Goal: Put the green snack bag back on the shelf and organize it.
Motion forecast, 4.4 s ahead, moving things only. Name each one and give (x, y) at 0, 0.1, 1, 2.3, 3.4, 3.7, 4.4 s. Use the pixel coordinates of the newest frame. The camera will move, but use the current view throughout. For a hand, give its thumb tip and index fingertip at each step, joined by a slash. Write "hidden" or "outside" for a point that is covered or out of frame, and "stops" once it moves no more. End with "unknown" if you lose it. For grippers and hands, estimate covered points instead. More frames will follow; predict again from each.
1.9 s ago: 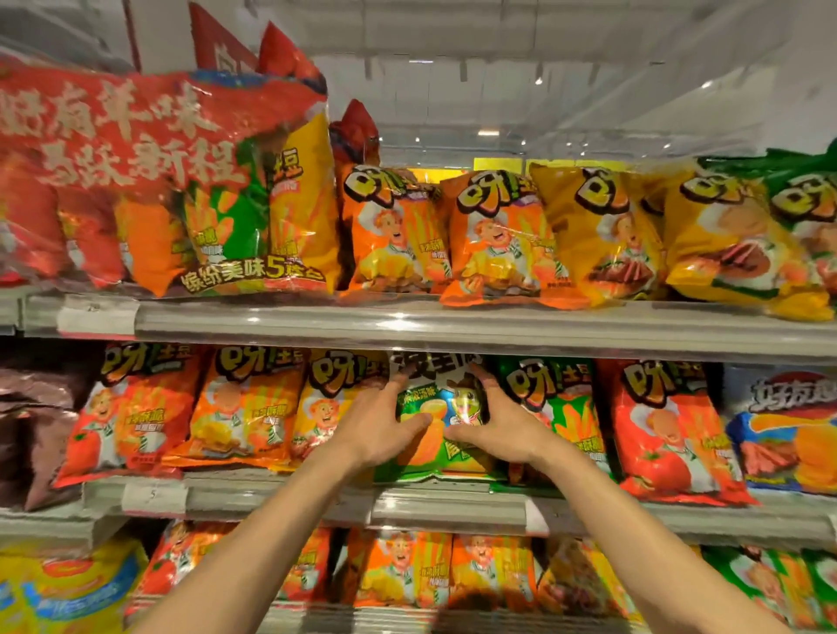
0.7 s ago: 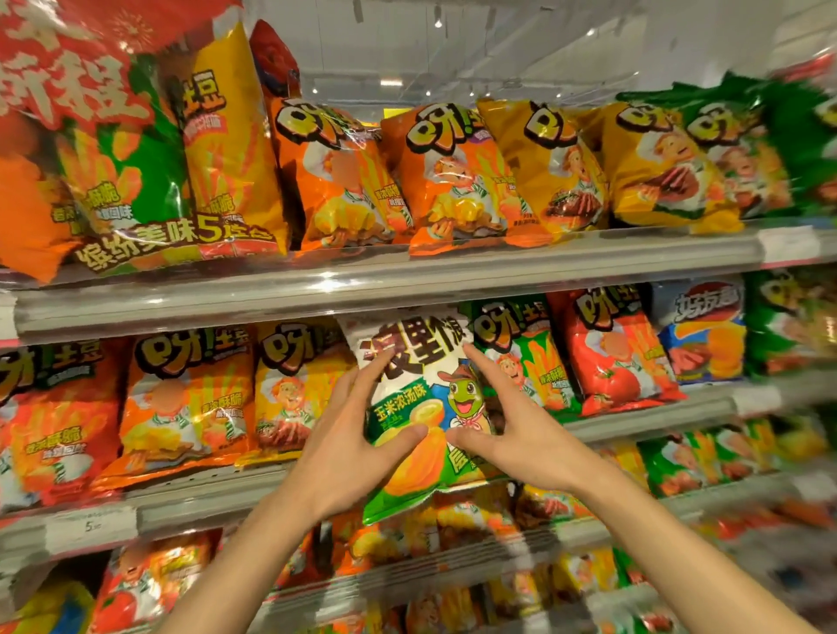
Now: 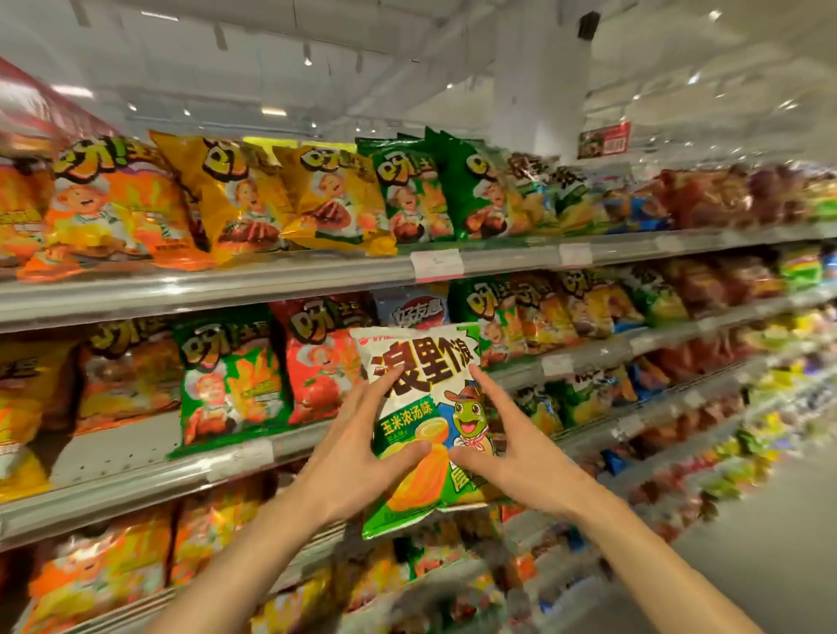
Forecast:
green and white corn snack bag: (425, 425) (476, 426) (632, 341) (548, 329) (549, 329) (541, 319) (544, 316)
orange potato stick bag: (539, 311) (539, 311) (539, 311) (557, 309) (630, 304) (665, 299) (656, 303)
left hand: (431, 443)/(403, 360) (491, 443)/(461, 363) (657, 340)/(633, 296) (590, 327)/(561, 289) (584, 326)/(561, 287) (570, 309)/(544, 276) (578, 311)/(557, 290)
right hand: (448, 450)/(466, 361) (511, 449)/(525, 363) (666, 348)/(669, 301) (558, 313)/(561, 305) (630, 296)/(620, 280) (667, 300)/(658, 282) (661, 307)/(651, 291)

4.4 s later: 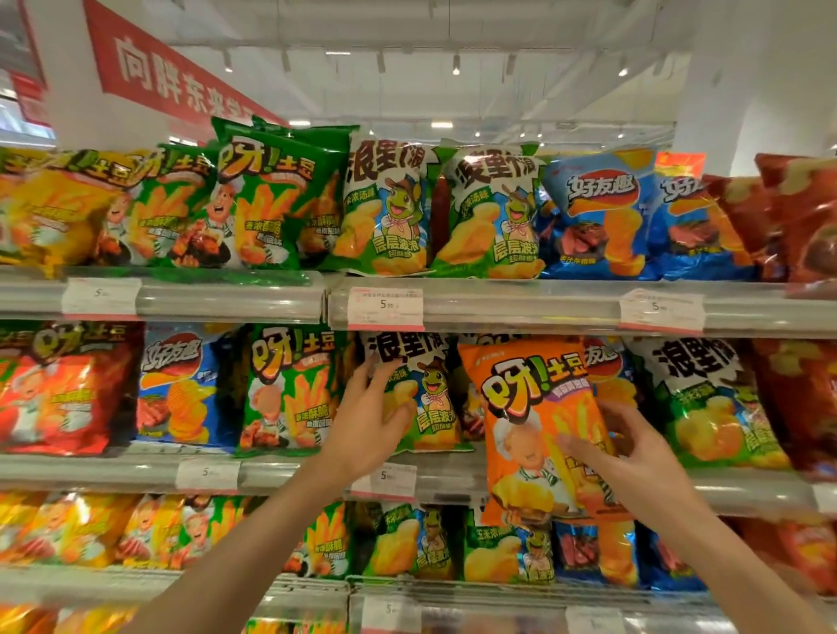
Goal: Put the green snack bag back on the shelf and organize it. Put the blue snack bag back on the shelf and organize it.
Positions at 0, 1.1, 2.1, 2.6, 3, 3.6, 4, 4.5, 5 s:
orange potato stick bag: (543, 429) (75, 474) outside outside outside outside outside stops
left hand: (415, 401)/(401, 358) outside outside outside outside outside outside (150, 380)/(151, 344) (145, 365)/(148, 329)
right hand: (560, 439)/(588, 398) (50, 492)/(135, 419) outside outside outside outside (28, 367)/(81, 339) (174, 377)/(228, 333) (176, 353)/(223, 325)

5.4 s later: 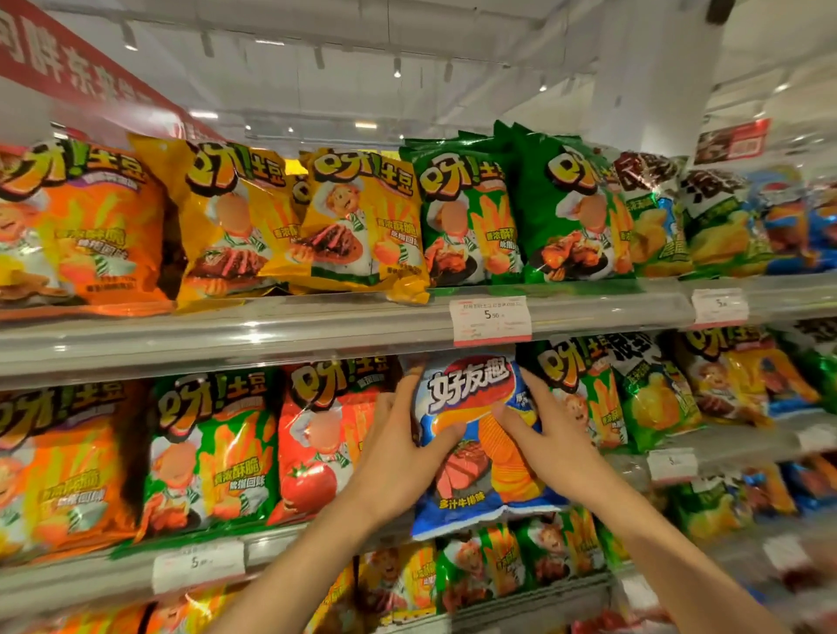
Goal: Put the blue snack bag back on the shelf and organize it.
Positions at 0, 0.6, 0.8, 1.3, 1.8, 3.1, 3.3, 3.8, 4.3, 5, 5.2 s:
blue chip bag: (477, 442) (634, 496) (751, 510) outside outside outside outside outside (834, 361) outside outside
green and white corn snack bag: (813, 356) (813, 356) (813, 356) (813, 356) (813, 356) (828, 360) outside outside outside outside (817, 391)
left hand: (463, 420)/(424, 358) (676, 498)/(610, 406) (835, 514)/(748, 417) outside outside outside/(829, 325) outside outside outside outside outside
right hand: (495, 403)/(514, 358) (700, 479)/(705, 424) outside outside outside outside outside outside outside outside outside

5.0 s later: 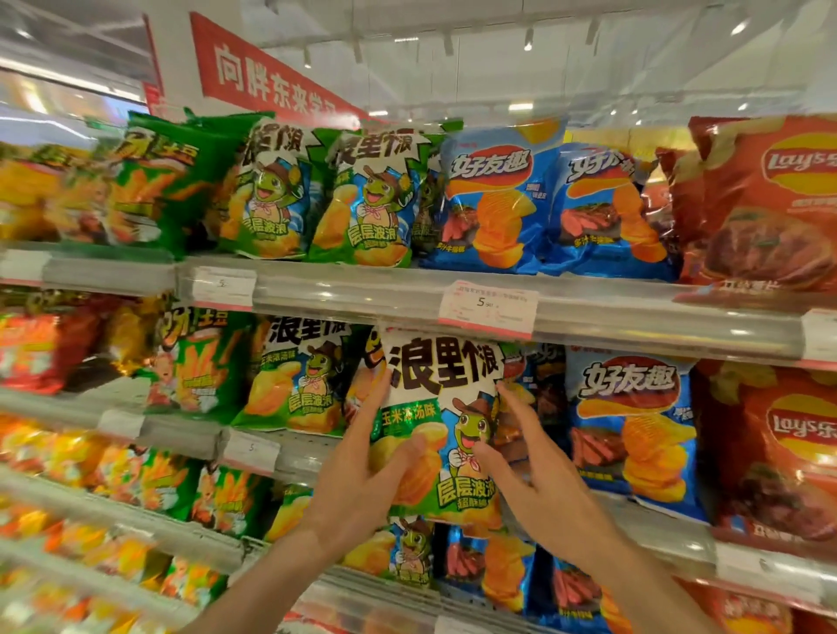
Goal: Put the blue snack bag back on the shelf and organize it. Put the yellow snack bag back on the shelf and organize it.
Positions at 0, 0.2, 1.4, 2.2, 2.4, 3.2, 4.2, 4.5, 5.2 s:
green and white corn snack bag: (438, 425) (363, 419) (219, 386) (310, 383) (349, 379) (364, 384) (226, 376) hidden hidden
yellow potato stick bag: (369, 373) (371, 374) (387, 384) (472, 415) (498, 423) (501, 432) (103, 402) (15, 389) (80, 347)
left hand: (425, 433)/(387, 365) (352, 430)/(320, 365) (209, 396)/(195, 343) (304, 382)/(285, 329) (346, 374)/(325, 324) (364, 397)/(363, 361) (14, 411)/(25, 348) outside (16, 330)/(12, 290)
right hand: (476, 445)/(495, 376) (396, 441)/(426, 370) (367, 378)/(419, 363) (481, 390)/(513, 368) (508, 404)/(541, 380) (515, 420)/(537, 400) (95, 389)/(142, 370) outside/(74, 350) (78, 318)/(121, 324)

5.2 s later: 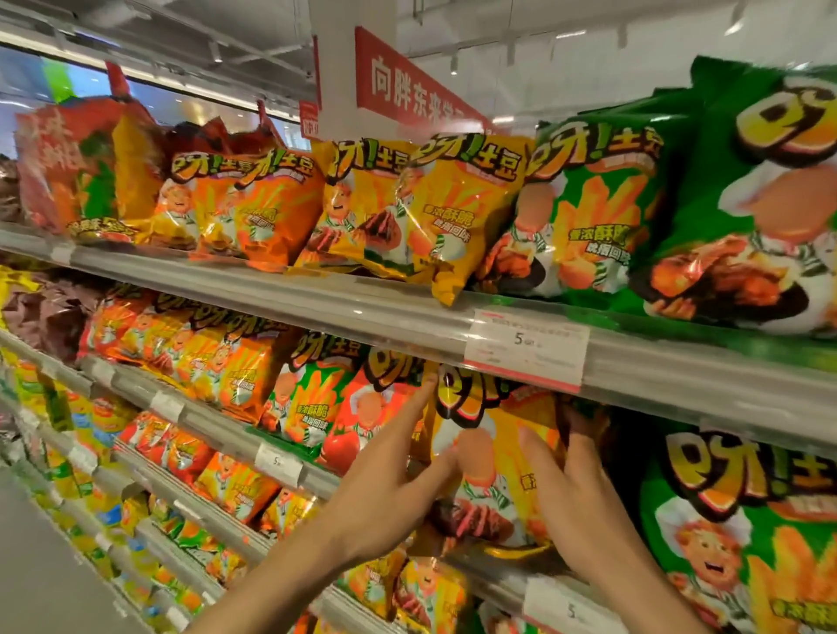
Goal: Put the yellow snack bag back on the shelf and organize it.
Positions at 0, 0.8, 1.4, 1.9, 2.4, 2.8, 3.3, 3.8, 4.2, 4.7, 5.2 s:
yellow potato stick bag: (490, 457) (547, 460) (531, 455) (543, 463) (543, 463) (543, 463) (543, 463) hidden hidden hidden hidden
red tomato potato stick bag: (373, 408) (413, 420) (409, 422) (411, 421) (388, 426) (292, 419) (96, 381) (54, 341) (82, 320) (87, 316) (69, 315)
left hand: (462, 446)/(438, 367) (409, 443)/(414, 392) (376, 421)/(376, 369) (371, 414)/(372, 371) (332, 420)/(340, 372) (227, 427)/(237, 374) (15, 390)/(35, 351) (1, 342)/(10, 317) (45, 320)/(48, 293) (48, 313)/(57, 288) (28, 314)/(41, 288)
right hand: (527, 424)/(543, 422) (479, 445)/(525, 423) (461, 438)/(507, 412) (397, 426)/(442, 383) (366, 439)/(420, 382) (249, 447)/(310, 381) (30, 400)/(89, 348) (10, 347)/(59, 311) (56, 320)/(84, 290) (123, 315)/(173, 312) (116, 321)/(168, 318)

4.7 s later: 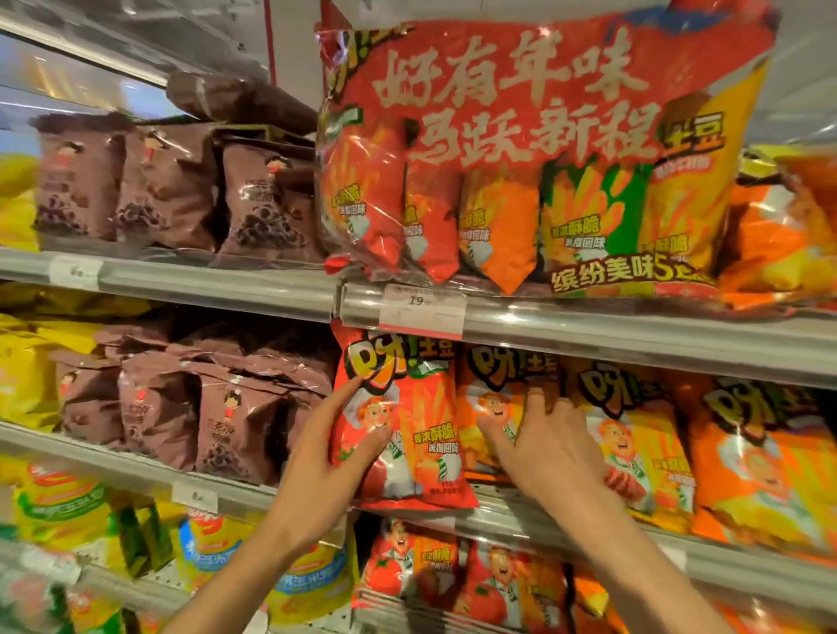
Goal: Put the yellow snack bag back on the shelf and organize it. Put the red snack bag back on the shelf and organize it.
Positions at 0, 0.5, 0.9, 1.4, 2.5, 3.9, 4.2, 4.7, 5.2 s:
red tomato potato stick bag: (399, 418) (361, 424) (347, 425) (362, 432) (501, 416) hidden (540, 421) stops
orange potato stick bag: (504, 408) (498, 406) (487, 403) (527, 436) (688, 464) (493, 444) (473, 445) (462, 447) (551, 466)
yellow potato stick bag: (634, 438) (634, 438) (634, 438) (634, 438) (634, 438) (615, 432) (608, 427) (603, 431) (756, 483)
left hand: (386, 432)/(364, 377) (346, 439)/(330, 381) (334, 433)/(319, 379) (346, 448)/(330, 387) (523, 454)/(505, 408) (467, 419)/(459, 378) (445, 416)/(438, 377) (433, 420)/(435, 386) (525, 441)/(522, 403)
right hand: (486, 411)/(534, 392) (445, 419)/(519, 401) (440, 407)/(518, 376) (488, 457)/(555, 385) (641, 489)/(728, 436) (577, 420)/(673, 412) (582, 415)/(654, 420) (577, 415)/(652, 384) (719, 479)/outside

